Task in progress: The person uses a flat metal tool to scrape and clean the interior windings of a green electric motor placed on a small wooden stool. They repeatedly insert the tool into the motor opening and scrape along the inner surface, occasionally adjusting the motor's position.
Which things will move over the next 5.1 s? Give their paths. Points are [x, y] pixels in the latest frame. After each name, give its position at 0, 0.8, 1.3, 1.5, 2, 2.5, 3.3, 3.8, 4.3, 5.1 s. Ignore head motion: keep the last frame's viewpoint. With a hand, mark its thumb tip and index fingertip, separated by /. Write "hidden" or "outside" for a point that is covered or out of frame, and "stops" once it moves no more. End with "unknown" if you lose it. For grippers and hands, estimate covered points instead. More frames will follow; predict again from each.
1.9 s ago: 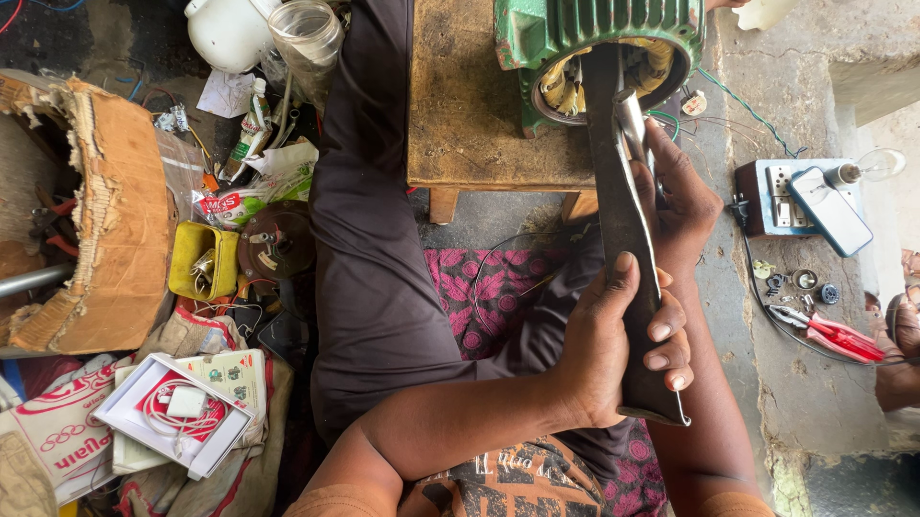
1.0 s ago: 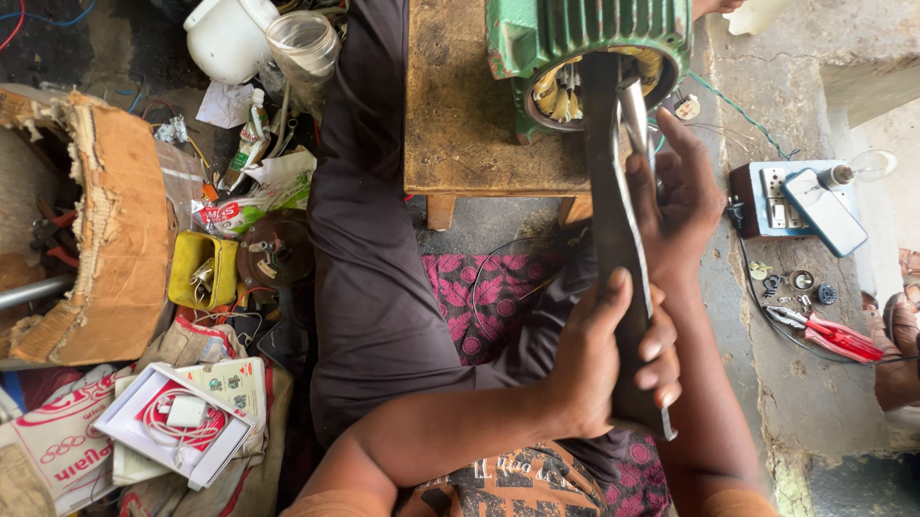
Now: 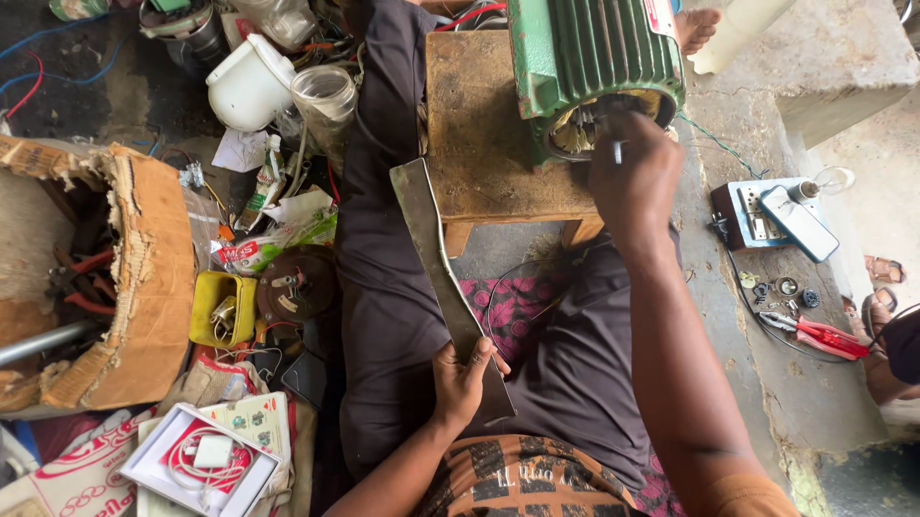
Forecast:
flat dark metal blade: [448, 294] [439, 302] [435, 298] [433, 297] [435, 293] [425, 290] [591, 309] [615, 260] [620, 253] [619, 253]
short shiny steel shaft: [615, 141] [604, 143] [601, 145] [598, 146] [600, 138] [592, 142] [616, 298] [635, 193] stops
left hand: [487, 340]/[493, 355] [480, 333]/[487, 343] [476, 333]/[482, 343] [473, 333]/[479, 341] [472, 332]/[481, 341] [467, 334]/[475, 331] [590, 345]/[606, 350] [614, 263]/[636, 267] [621, 257]/[642, 267] [620, 256]/[642, 266]
right hand: [601, 136]/[601, 111] [588, 133]/[592, 109] [590, 148]/[592, 117] [584, 144]/[587, 117] [588, 142]/[596, 105] [582, 153]/[589, 106] [605, 306]/[631, 261] [616, 217]/[624, 208] [618, 215]/[625, 197] [616, 213]/[624, 189]

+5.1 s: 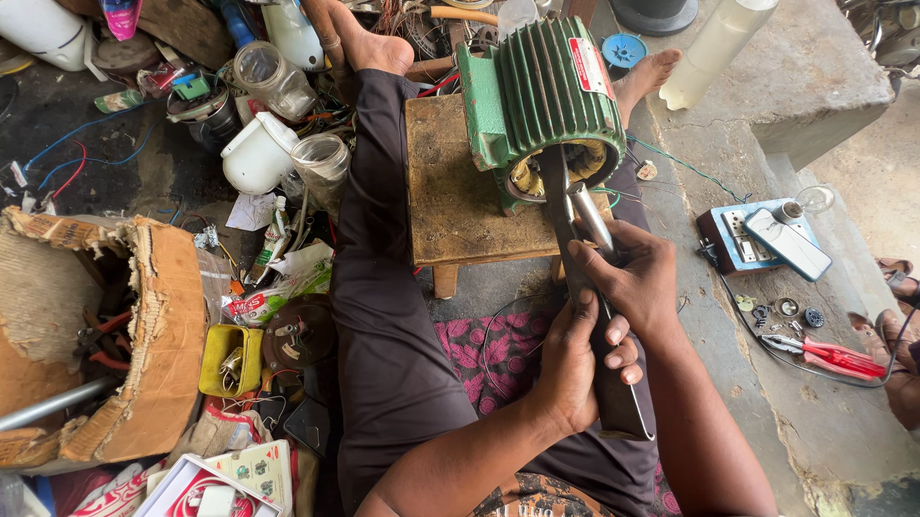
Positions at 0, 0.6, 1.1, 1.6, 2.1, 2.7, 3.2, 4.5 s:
short shiny steel shaft: [594, 223] [591, 224] [595, 224] [593, 223] [595, 226] [616, 210] [592, 207] [594, 213]
right hand: [577, 247]/[583, 224] [600, 245]/[600, 212] [599, 246]/[601, 210] [602, 247]/[604, 212] [601, 250]/[603, 213] [624, 232]/[628, 198] [602, 229]/[603, 196] [601, 234]/[602, 200]

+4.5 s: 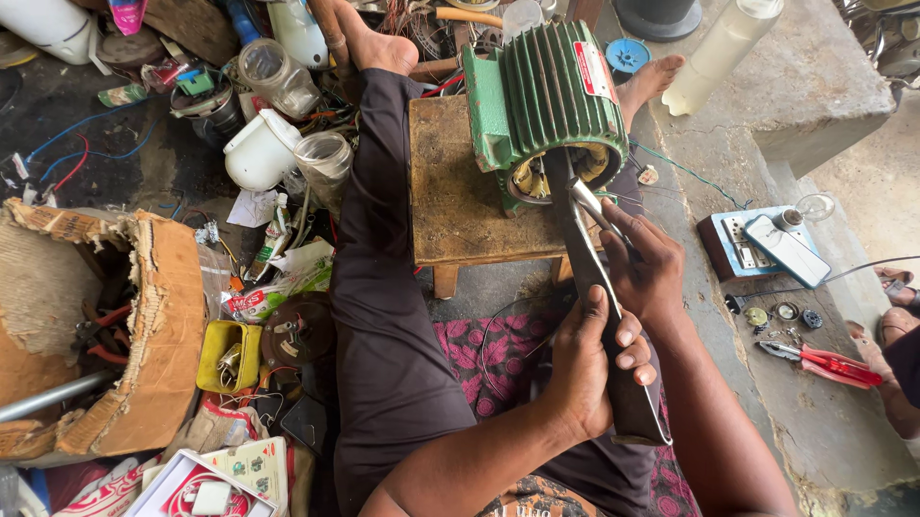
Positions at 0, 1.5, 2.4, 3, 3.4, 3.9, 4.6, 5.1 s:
right hand: [605, 236]/[607, 201] [621, 224]/[616, 192] [601, 231]/[600, 198] [599, 234]/[598, 199] [602, 235]/[600, 200] [600, 235]/[599, 200] [615, 220]/[621, 188] [602, 229]/[603, 195]

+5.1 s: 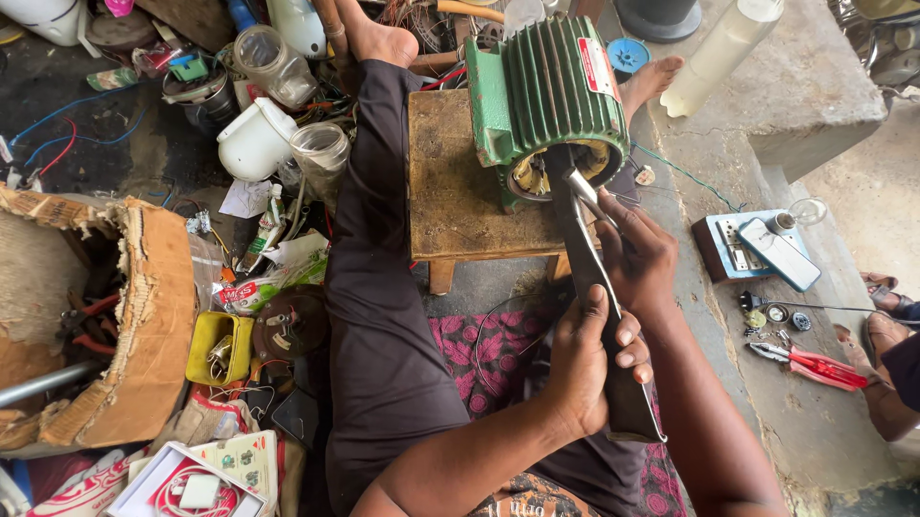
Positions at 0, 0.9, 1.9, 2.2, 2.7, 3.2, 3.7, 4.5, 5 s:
short shiny steel shaft: [595, 205] [591, 204] [605, 186] [599, 200] [595, 202] [598, 192] [588, 200] [585, 197] [630, 192]
right hand: [602, 227]/[605, 192] [599, 227]/[603, 195] [622, 215]/[619, 194] [610, 225]/[613, 192] [601, 228]/[605, 192] [610, 217]/[614, 188] [596, 227]/[600, 191] [599, 222]/[601, 188] [634, 211]/[644, 177]

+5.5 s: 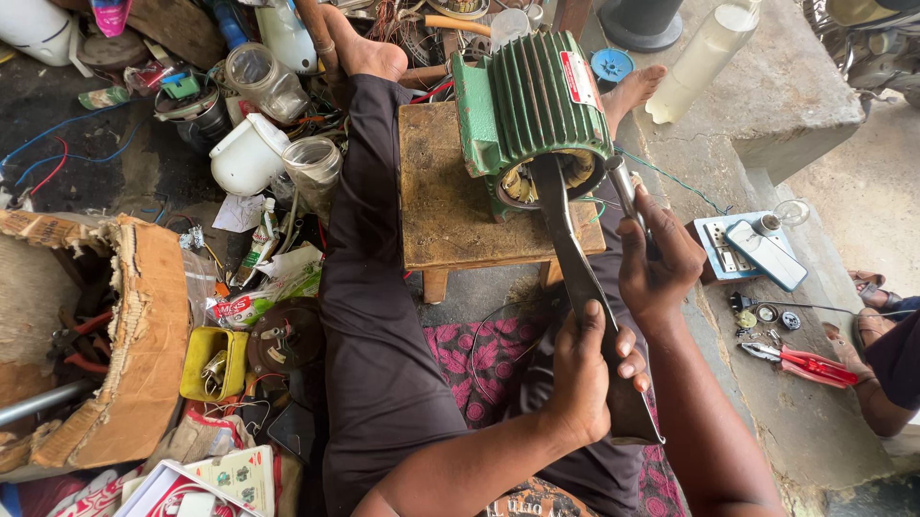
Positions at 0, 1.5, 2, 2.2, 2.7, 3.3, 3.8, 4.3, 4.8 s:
flat dark metal blade: [581, 284] [593, 293] [601, 290] [600, 293] [597, 296] [605, 288] [589, 285] stops
short shiny steel shaft: [628, 197] [601, 207] [585, 216] [582, 215] [580, 214] [603, 205] [576, 211] [582, 213] [574, 210]
left hand: [592, 299]/[605, 324] [606, 306]/[622, 325] [606, 304]/[627, 317] [607, 305]/[627, 314] [604, 305]/[624, 319] [605, 297]/[623, 311] [590, 291]/[611, 307] [604, 297]/[621, 299] [590, 286]/[610, 286]
right hand: [630, 218]/[645, 190] [607, 231]/[615, 199] [594, 238]/[596, 207] [591, 238]/[594, 207] [589, 237]/[593, 209] [596, 230]/[607, 205] [584, 233]/[587, 201] [587, 233]/[592, 204] [584, 234]/[584, 205]

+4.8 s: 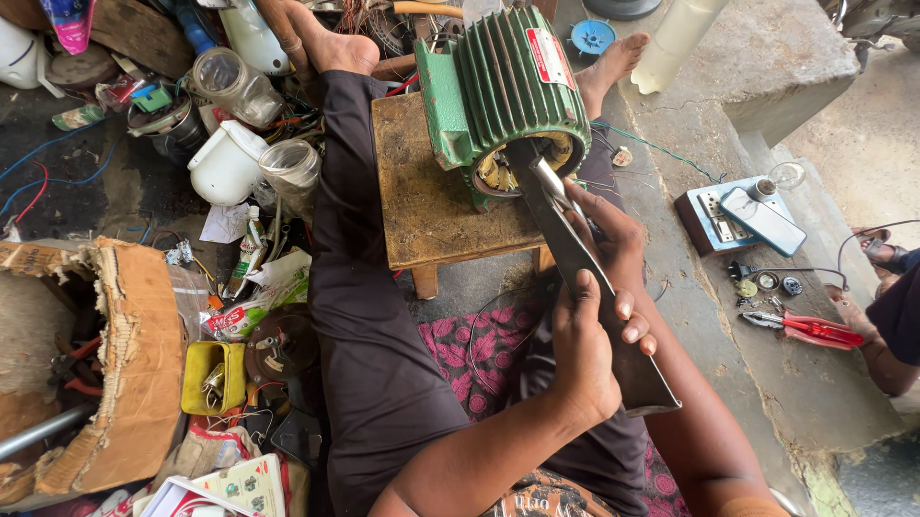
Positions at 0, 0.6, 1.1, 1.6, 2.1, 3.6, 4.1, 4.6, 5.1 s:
flat dark metal blade: [579, 266] [575, 265] [573, 263] [572, 263] [570, 263] [564, 264] [561, 262] [560, 262] [563, 271]
left hand: [580, 270]/[601, 267] [573, 265]/[593, 285] [568, 263]/[589, 283] [569, 265]/[588, 288] [566, 264]/[588, 286] [565, 266]/[582, 283] [560, 262]/[578, 282] [560, 264]/[578, 283] [566, 276]/[582, 294]
right hand: [573, 215]/[572, 185] [570, 212]/[570, 180] [570, 212]/[570, 180] [568, 214]/[570, 180] [569, 213]/[570, 179] [571, 215]/[570, 180] [581, 208]/[586, 174] [589, 207]/[590, 172] [579, 210]/[581, 179]

